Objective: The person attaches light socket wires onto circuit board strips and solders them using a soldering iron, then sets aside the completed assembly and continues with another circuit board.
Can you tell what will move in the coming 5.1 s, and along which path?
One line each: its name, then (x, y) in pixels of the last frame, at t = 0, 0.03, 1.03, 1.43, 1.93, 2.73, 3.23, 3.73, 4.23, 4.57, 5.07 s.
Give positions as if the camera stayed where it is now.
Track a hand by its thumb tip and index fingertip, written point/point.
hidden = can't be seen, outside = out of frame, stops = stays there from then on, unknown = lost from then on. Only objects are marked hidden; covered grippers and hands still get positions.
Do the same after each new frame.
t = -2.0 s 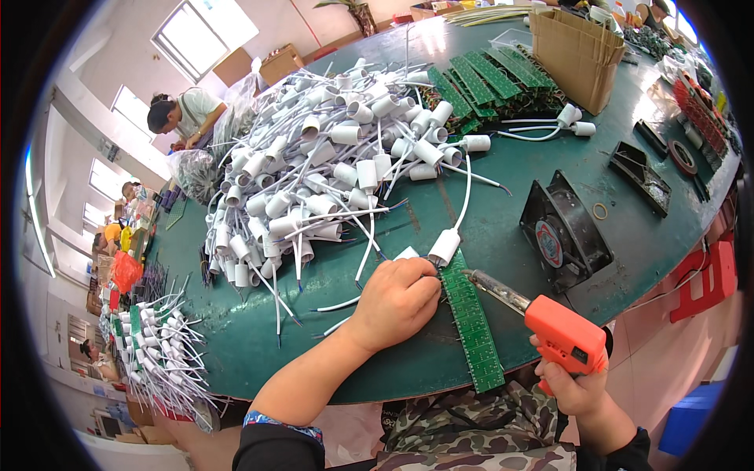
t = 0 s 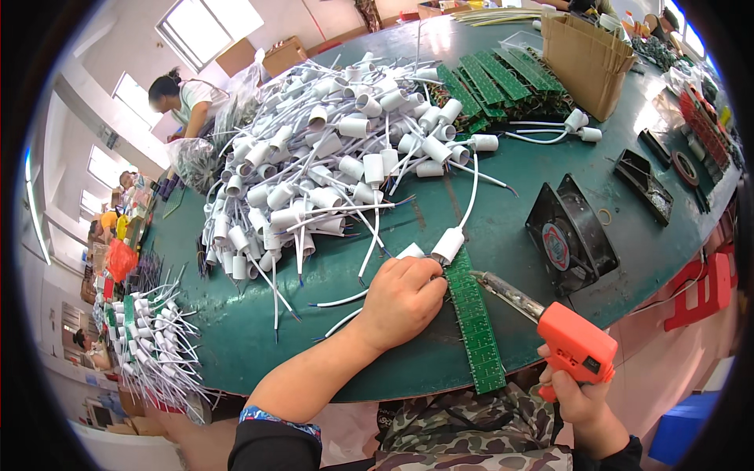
orange soldering gun: (570, 337) (570, 337) (582, 349) (587, 342) (591, 338) (589, 353) (581, 351) (569, 348) (554, 347) (549, 345) (547, 345)
white light socket with wire: hidden hidden hidden hidden (282, 213) (403, 313) (417, 311) (420, 303) stops
right hand: (548, 377)/(556, 344) (549, 377)/(558, 344) (565, 386)/(574, 348) (572, 382)/(580, 344) (578, 374)/(587, 335) (568, 390)/(580, 354) (563, 390)/(573, 350) (554, 386)/(561, 345) (540, 383)/(545, 350) stops

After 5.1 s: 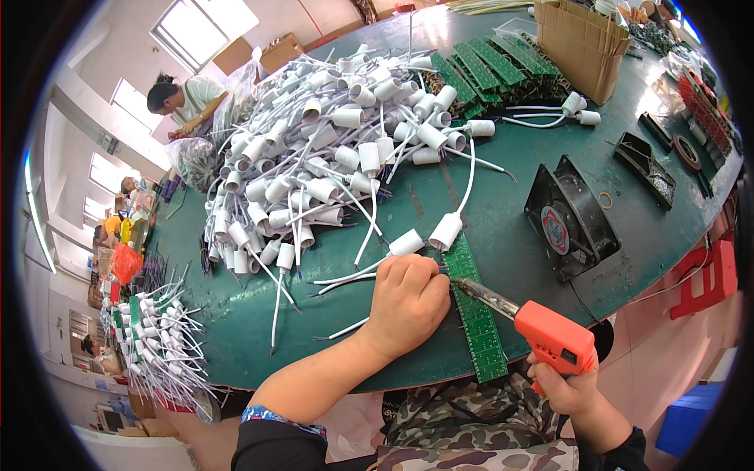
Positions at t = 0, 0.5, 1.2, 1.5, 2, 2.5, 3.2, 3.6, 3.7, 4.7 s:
orange soldering gun: (549, 332) (551, 331) (546, 334) (543, 337) (567, 334) (566, 337) (566, 340) (562, 340) (558, 339) (546, 338)
right hand: (538, 368)/(541, 336) (535, 372)/(540, 341) (534, 373)/(540, 344) (530, 373)/(546, 331) (547, 375)/(554, 340) (548, 377)/(557, 340) (545, 381)/(557, 345) (544, 380)/(556, 341) (540, 380)/(551, 340) (538, 370)/(541, 345)

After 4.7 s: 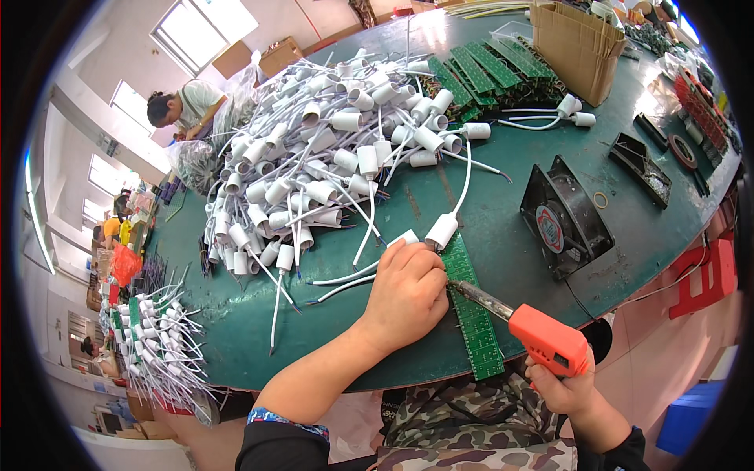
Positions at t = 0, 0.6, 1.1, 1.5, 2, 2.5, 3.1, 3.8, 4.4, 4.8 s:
orange soldering gun: (543, 336) (541, 339) (561, 337) (571, 338) (583, 337) (604, 326) (599, 328) (589, 346) (578, 350) (570, 349)
white light socket with wire: (418, 276) (418, 276) (418, 274) (417, 279) (424, 289) (452, 248) (456, 259) stops
white light socket with wire: (285, 257) (285, 257) (285, 257) (285, 257) (285, 257) (285, 257) (289, 253) (382, 292) (420, 303) (422, 301)
left hand: (436, 287)/(439, 284) (437, 286)/(439, 285) (437, 285)/(438, 283) (437, 292)/(440, 280) (409, 305)/(413, 283) (442, 277)/(460, 254) (301, 260)/(283, 242) (390, 304)/(399, 286) (441, 303)/(441, 296) (442, 299)/(440, 294)
right hand: (535, 367)/(539, 343) (528, 376)/(540, 337) (543, 377)/(550, 343) (552, 377)/(560, 343) (559, 380)/(572, 344) (589, 360)/(598, 324) (584, 362)/(593, 323) (572, 386)/(578, 346) (557, 388)/(568, 351) (549, 389)/(561, 353)

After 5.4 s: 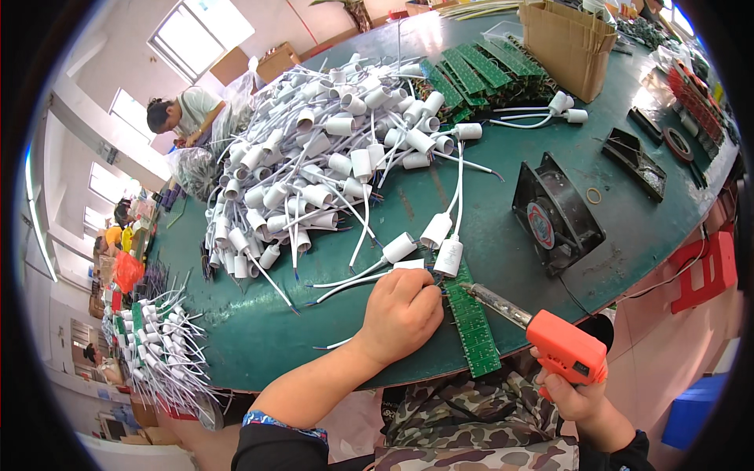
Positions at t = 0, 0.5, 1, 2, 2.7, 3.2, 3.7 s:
orange soldering gun: (561, 341) (549, 341) (546, 340) (564, 340) (557, 345) (548, 345) (545, 345)
right hand: (543, 382)/(552, 344) (534, 379)/(541, 346) (532, 377)/(535, 351) (547, 377)/(551, 345) (545, 380)/(547, 345) (532, 383)/(539, 354) (537, 378)/(537, 354)

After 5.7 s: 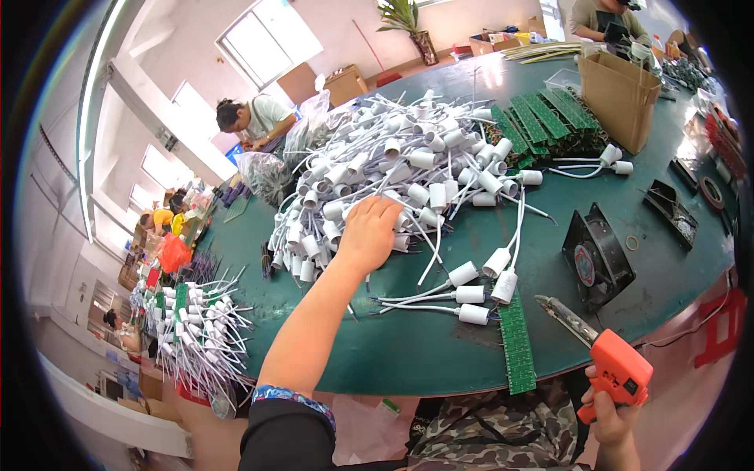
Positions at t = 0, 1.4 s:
orange soldering gun: (616, 361) (603, 374)
white light socket with wire: (383, 215) (469, 330)
left hand: (394, 228)/(401, 209) (482, 330)/(487, 320)
right hand: (601, 392)/(613, 358) (581, 406)/(592, 373)

